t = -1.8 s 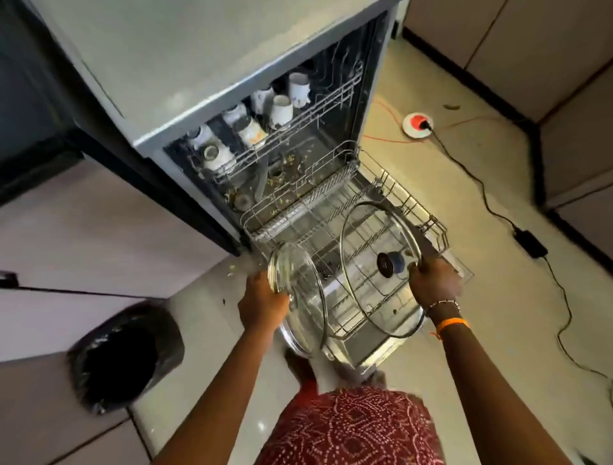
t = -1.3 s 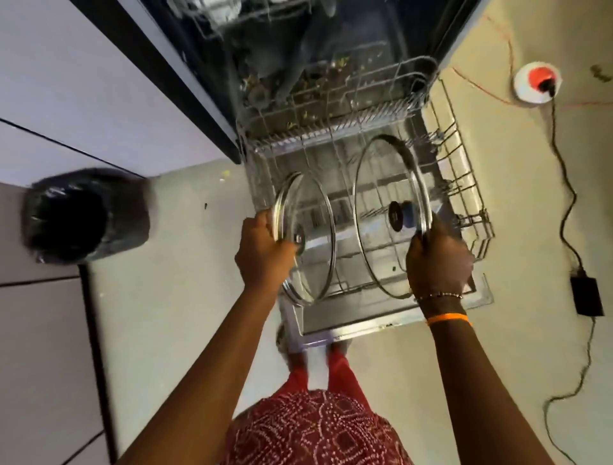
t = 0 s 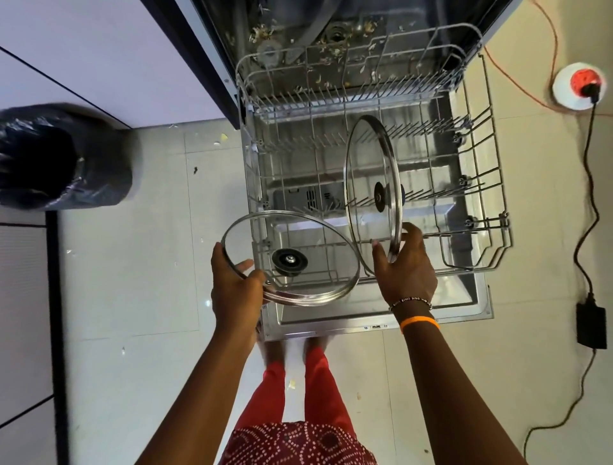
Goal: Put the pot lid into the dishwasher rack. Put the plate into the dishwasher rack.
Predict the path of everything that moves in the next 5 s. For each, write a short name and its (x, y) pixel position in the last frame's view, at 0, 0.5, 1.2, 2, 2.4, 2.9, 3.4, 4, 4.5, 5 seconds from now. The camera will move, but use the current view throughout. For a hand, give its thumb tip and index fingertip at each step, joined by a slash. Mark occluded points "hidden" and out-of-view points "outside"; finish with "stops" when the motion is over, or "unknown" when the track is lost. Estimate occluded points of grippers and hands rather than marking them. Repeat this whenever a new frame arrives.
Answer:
small glass pot lid: (291, 258) (303, 253) (336, 222) (325, 208) (312, 202) (304, 203) (300, 205) (286, 188) (286, 188) hidden
left hand: (258, 273)/(223, 240) (278, 293)/(254, 274) (274, 250)/(285, 249) (279, 241)/(290, 240) (274, 235)/(284, 234) (304, 228)/(308, 217) (288, 222)/(298, 216) (29, 163)/(65, 152) unknown
right hand: (376, 241)/(403, 227) (316, 262)/(335, 246) (349, 235)/(356, 202) (336, 229)/(345, 200) (321, 232)/(333, 206) (302, 249)/(323, 219) (328, 243)/(326, 211) (126, 180)/(118, 175) unknown

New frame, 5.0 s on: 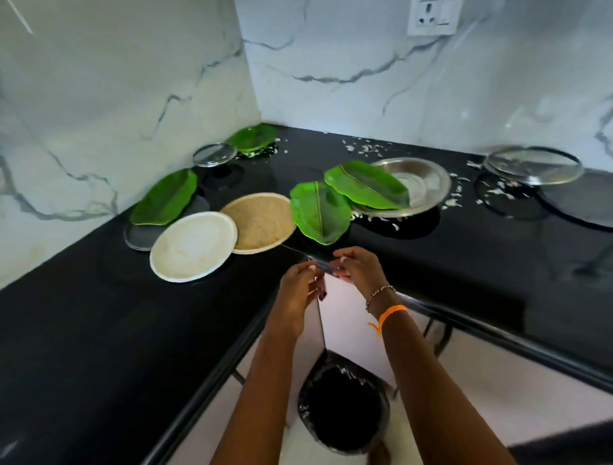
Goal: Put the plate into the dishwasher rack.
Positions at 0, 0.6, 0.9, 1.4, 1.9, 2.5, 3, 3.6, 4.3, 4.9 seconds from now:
round steel plate: (402, 186) (402, 186) (402, 187) (402, 197) (400, 195) (426, 179) (557, 264) outside hidden outside
green leaf-shaped plate: (368, 185) (368, 185) (368, 185) (369, 185) (370, 181) (356, 158) (414, 209) outside outside outside
left hand: (315, 270)/(323, 265) (313, 208)/(319, 207) (346, 196)/(350, 195) (348, 193)/(346, 197) (349, 183)/(350, 185) (329, 151)/(332, 158) (385, 184)/(390, 191) outside outside outside
right hand: (344, 264)/(334, 260) (358, 205)/(349, 202) (430, 190)/(418, 190) (442, 189)/(440, 199) (441, 190)/(438, 200) (473, 187)/(466, 199) outside unknown

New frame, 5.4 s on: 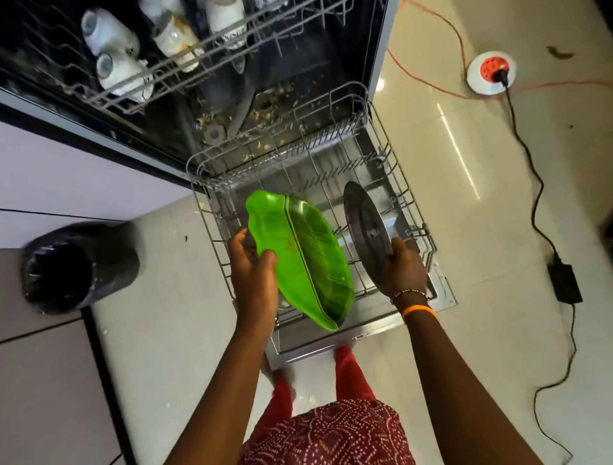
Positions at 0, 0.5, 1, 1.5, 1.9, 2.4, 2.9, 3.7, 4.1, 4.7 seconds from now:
round steel plate: (370, 236) (354, 228) (357, 233) (360, 238) (359, 238) (359, 237) (361, 244) stops
green leaf-shaped plate: (301, 259) (303, 256) (380, 248) (408, 220) (383, 220) (382, 227) (399, 240) stops
left hand: (274, 257)/(258, 229) (280, 267)/(263, 243) (351, 264)/(339, 240) (374, 259)/(366, 241) (372, 255)/(363, 235) (373, 253)/(373, 241) (347, 248)/(355, 239) outside outside outside
right hand: (392, 258)/(391, 254) (370, 254)/(376, 246) (407, 264)/(401, 257) (424, 244)/(425, 229) (400, 242)/(399, 226) (391, 251)/(396, 237) (385, 235)/(378, 228) outside outside outside

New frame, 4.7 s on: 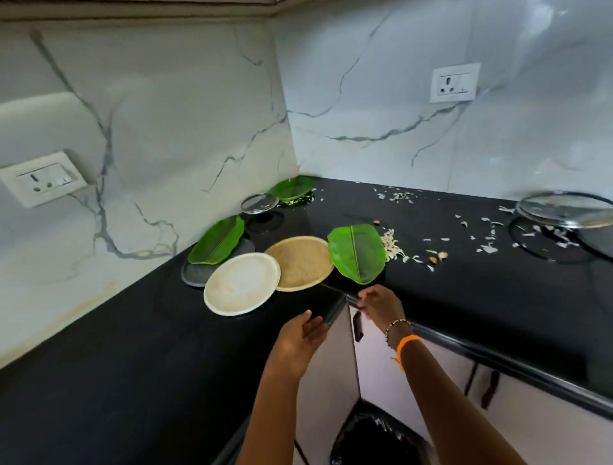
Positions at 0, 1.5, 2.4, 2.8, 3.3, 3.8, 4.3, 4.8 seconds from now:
green leaf-shaped plate: (356, 252) (390, 233) (457, 271) outside hidden hidden outside outside
tan speckled plate: (300, 263) (310, 243) (376, 271) outside outside outside outside outside
left hand: (312, 316)/(317, 313) (322, 258)/(324, 257) (357, 291)/(362, 289) outside outside outside outside outside
right hand: (361, 300)/(356, 298) (412, 240)/(416, 242) (478, 319)/(497, 290) outside unknown

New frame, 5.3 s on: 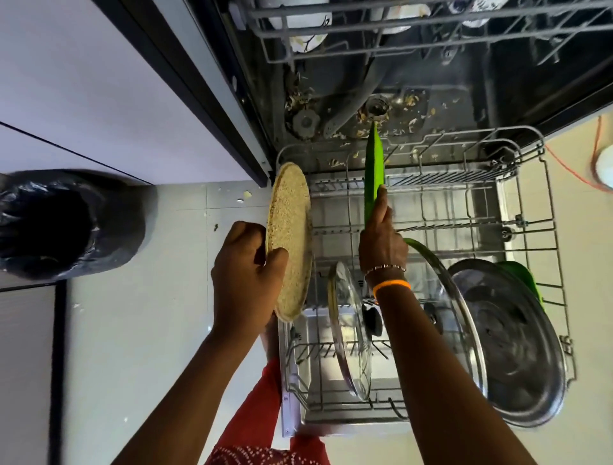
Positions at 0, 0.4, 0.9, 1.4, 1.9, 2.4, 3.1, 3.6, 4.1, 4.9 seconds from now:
green leaf-shaped plate: (374, 177) (377, 190) (353, 180) (350, 201) stops
tan speckled plate: (289, 241) (285, 242) (285, 231) (280, 215) (431, 173) (425, 193) (436, 194) stops
left hand: (279, 247)/(272, 255) (272, 245)/(266, 255) (269, 233)/(264, 242) (242, 211)/(232, 216) (332, 197)/(327, 186) (358, 230)/(358, 228) (311, 250)/(326, 239) outside unknown
right hand: (379, 229)/(390, 188) (381, 249)/(392, 199) (361, 235)/(358, 189) (339, 213)/(344, 211) (469, 184)/(479, 160) (450, 201)/(458, 170) (432, 231)/(423, 211) outside unknown

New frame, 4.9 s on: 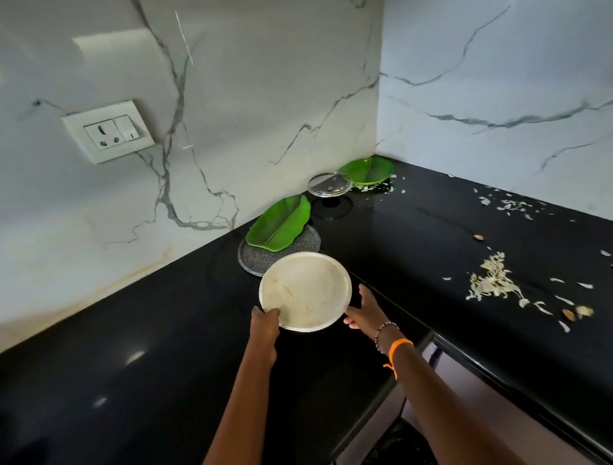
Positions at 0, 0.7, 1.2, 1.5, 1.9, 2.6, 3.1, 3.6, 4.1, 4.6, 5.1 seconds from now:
off-white round plate: (305, 291) (231, 251) (244, 244) (299, 258) (508, 454) hidden hidden hidden outside outside outside
green leaf-shaped plate: (279, 223) (276, 215) (304, 221) (378, 245) outside hidden hidden hidden outside outside outside
left hand: (279, 308)/(258, 305) (203, 257)/(208, 261) (219, 252)/(226, 252) (269, 249)/(274, 250) (435, 376)/(424, 348) outside unknown
right hand: (344, 310)/(358, 284) (291, 236)/(287, 234) (327, 229)/(327, 232) (408, 252)/(408, 258) outside unknown

